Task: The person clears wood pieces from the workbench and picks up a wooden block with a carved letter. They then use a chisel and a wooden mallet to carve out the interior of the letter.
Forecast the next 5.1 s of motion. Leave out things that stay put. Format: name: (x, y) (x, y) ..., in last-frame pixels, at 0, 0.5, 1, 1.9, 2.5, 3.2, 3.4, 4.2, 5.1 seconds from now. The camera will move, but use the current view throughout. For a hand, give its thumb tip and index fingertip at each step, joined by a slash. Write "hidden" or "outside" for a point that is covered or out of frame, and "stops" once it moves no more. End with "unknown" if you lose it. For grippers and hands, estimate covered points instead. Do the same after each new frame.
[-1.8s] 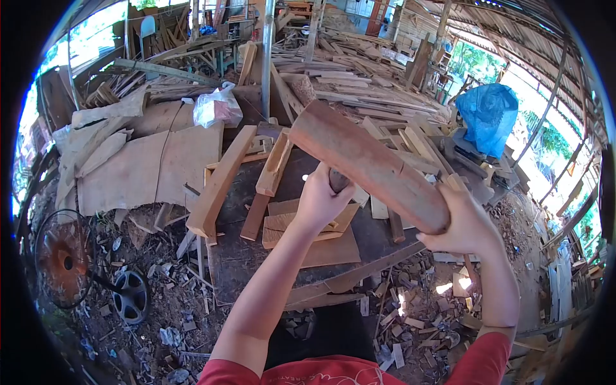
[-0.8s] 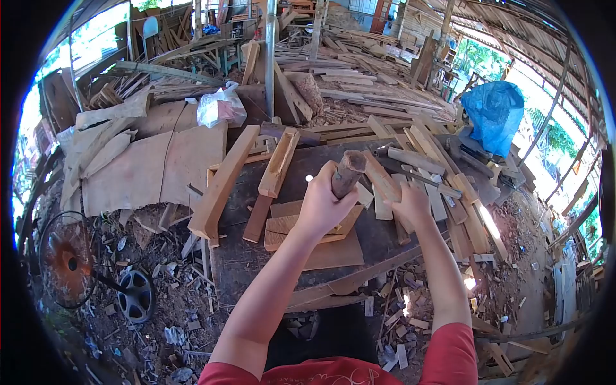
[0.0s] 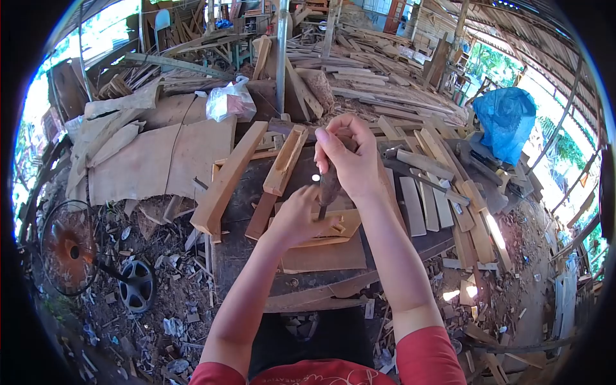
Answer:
wooden-handled chisel: (330, 183) (323, 175) (317, 168) (302, 165) (337, 196) (342, 198) (345, 190) (356, 207) (334, 179)
carved wooden block: (320, 229) (316, 226) (313, 226) (310, 228) (313, 228) (311, 221) (312, 221) (311, 220) (308, 228)
left hand: (334, 219)/(323, 197) (328, 242)/(304, 216) (328, 240)/(304, 216) (327, 242)/(302, 216) (328, 242)/(301, 216) (326, 235)/(297, 213) (327, 235)/(297, 213) (327, 235)/(297, 213) (343, 197)/(327, 172)
right hand: (319, 131)/(326, 140) (315, 115)/(322, 129) (307, 107)/(311, 121) (272, 117)/(285, 120) (326, 172)/(341, 164) (355, 178)/(363, 172) (358, 162)/(363, 161) (362, 196)/(369, 191) (323, 153)/(326, 146)

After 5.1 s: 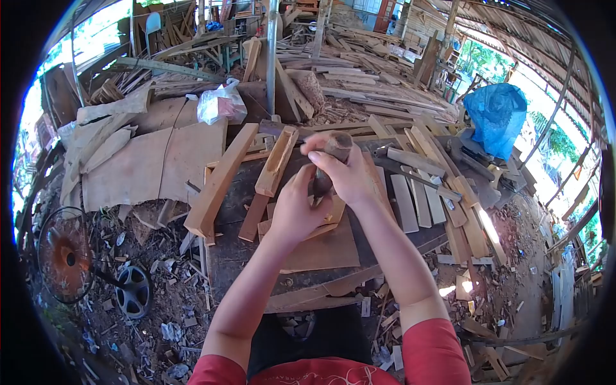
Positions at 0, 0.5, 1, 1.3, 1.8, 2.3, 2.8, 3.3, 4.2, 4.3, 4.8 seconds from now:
long wooden mallet club: (378, 188) (378, 188) (378, 197) (390, 200) (427, 151) (513, 128) (377, 154) (425, 100) (438, 110) (361, 154) (383, 194)
wooden-handled chisel: (323, 178) (338, 169) (349, 174) (349, 174) (349, 174) (344, 172) (339, 170) (339, 173) (336, 168) (333, 168) (330, 170)
left hand: (333, 196)/(317, 172) (348, 180)/(335, 165) (354, 183)/(341, 169) (355, 182)/(343, 167) (353, 181)/(342, 168) (350, 180)/(336, 169) (347, 181)/(335, 166) (347, 182)/(336, 170) (343, 178)/(332, 169) stops
right hand: (313, 153)/(315, 146) (356, 188)/(363, 163) (372, 217)/(391, 205) (389, 211)/(403, 192) (446, 207)/(454, 167) (465, 169)/(480, 145) (419, 209)/(427, 159) (425, 176)/(436, 139) (429, 182)/(439, 157) (407, 212)/(418, 177) (389, 211)/(404, 200)

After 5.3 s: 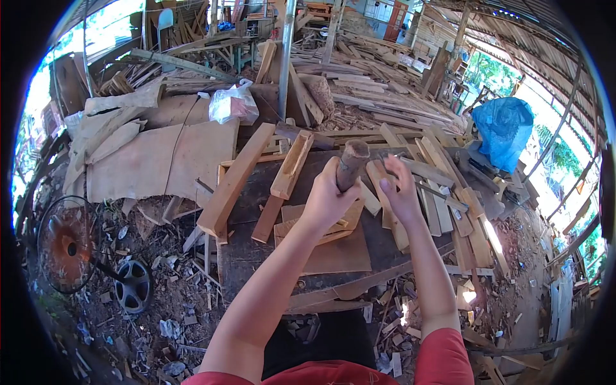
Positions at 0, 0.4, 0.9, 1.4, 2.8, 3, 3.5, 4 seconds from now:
wooden-handled chisel: (347, 174) (344, 176) (333, 166) (316, 162) (345, 193) (347, 196) (342, 187) (359, 174)
left hand: (357, 184)/(347, 176) (354, 189)/(345, 176) (328, 239)/(300, 217) (329, 238)/(300, 219) (330, 239)/(301, 217) (330, 237)/(302, 217) (339, 229)/(313, 203) (372, 181)/(362, 168)
right hand: (378, 180)/(390, 160) (331, 142)/(338, 150) (322, 114)/(325, 122) (298, 110)/(303, 118) (345, 153)/(352, 158) (349, 157)/(355, 162) (336, 145)/(343, 148) (359, 152)/(360, 128)

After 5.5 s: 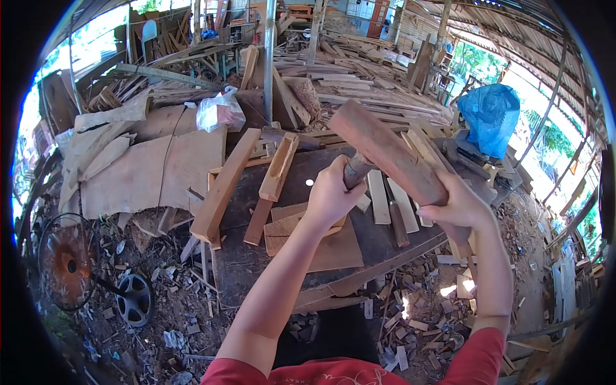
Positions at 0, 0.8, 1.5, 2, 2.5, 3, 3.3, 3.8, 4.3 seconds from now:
long wooden mallet club: (398, 161) (412, 131) (403, 145) (470, 116) (403, 153) (372, 201) stops
wooden-handled chisel: (354, 173) (340, 169) (356, 178) (344, 168) (344, 170) (345, 171) (345, 173) (320, 178) (306, 171)
left hand: (361, 178)/(350, 170) (353, 174)/(343, 167) (362, 184)/(352, 177) (354, 174)/(345, 167) (354, 175)/(344, 167) (353, 180)/(345, 171) (356, 181)/(348, 170) (319, 238)/(297, 207) (318, 237)/(290, 218)
right hand: (437, 190)/(439, 162) (430, 175)/(438, 143) (426, 189)/(430, 160) (450, 151)/(447, 138) (404, 180)/(418, 165) (364, 210)/(383, 206) (360, 160)/(355, 140) (312, 133)/(318, 136) (293, 122)/(300, 126)

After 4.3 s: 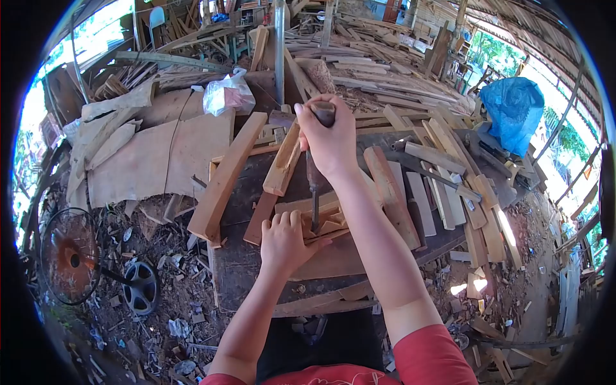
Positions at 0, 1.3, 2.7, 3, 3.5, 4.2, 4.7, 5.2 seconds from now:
wooden-handled chisel: (316, 168) (235, 143) (384, 178) (371, 198) (347, 205) (338, 203) (351, 177) (351, 177)
carved wooden block: (310, 228) (319, 224) (321, 231) (325, 234) (323, 233) (320, 232) stops
left hand: (329, 242)/(297, 218) (318, 235)/(294, 221) (326, 251)/(299, 225) (327, 252)/(302, 227) (329, 253)/(301, 225) (331, 245)/(304, 215) (373, 186)/(360, 174) (368, 182)/(356, 176)
right hand: (299, 107)/(308, 112) (221, 150)/(231, 141) (444, 127)/(432, 130) (432, 152)/(417, 154) (383, 168)/(373, 168) (360, 165)/(342, 166) (363, 177)/(356, 134) (385, 223)/(407, 208)

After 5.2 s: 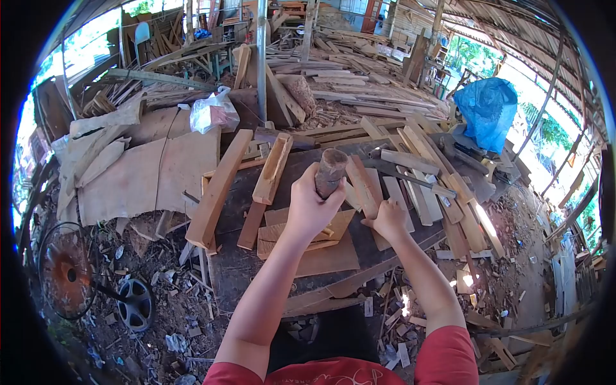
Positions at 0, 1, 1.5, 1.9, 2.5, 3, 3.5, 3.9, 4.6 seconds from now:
long wooden mallet club: (368, 198) (459, 86) (368, 157) (360, 154) (452, 91) (360, 154) (406, 132) (378, 197) (368, 183)
wooden-handled chisel: (327, 180) (329, 181) (327, 187) (331, 188) (333, 189) (332, 189) (330, 191) (328, 192) (309, 197)
left hand: (342, 183)/(332, 179) (343, 184)/(333, 176) (341, 189)/(332, 182) (344, 190)/(335, 182) (347, 195)/(338, 186) (345, 198)/(336, 188) (343, 198)/(334, 189) (343, 197)/(334, 188) (328, 193)/(319, 182)
right hand: (365, 223)/(384, 208) (432, 155)/(449, 115) (421, 194)/(416, 141) (412, 198)/(404, 152) (417, 160)/(423, 126) (406, 210)/(402, 164) (415, 196)/(420, 157) (382, 217)/(391, 202) (288, 170)/(287, 174)

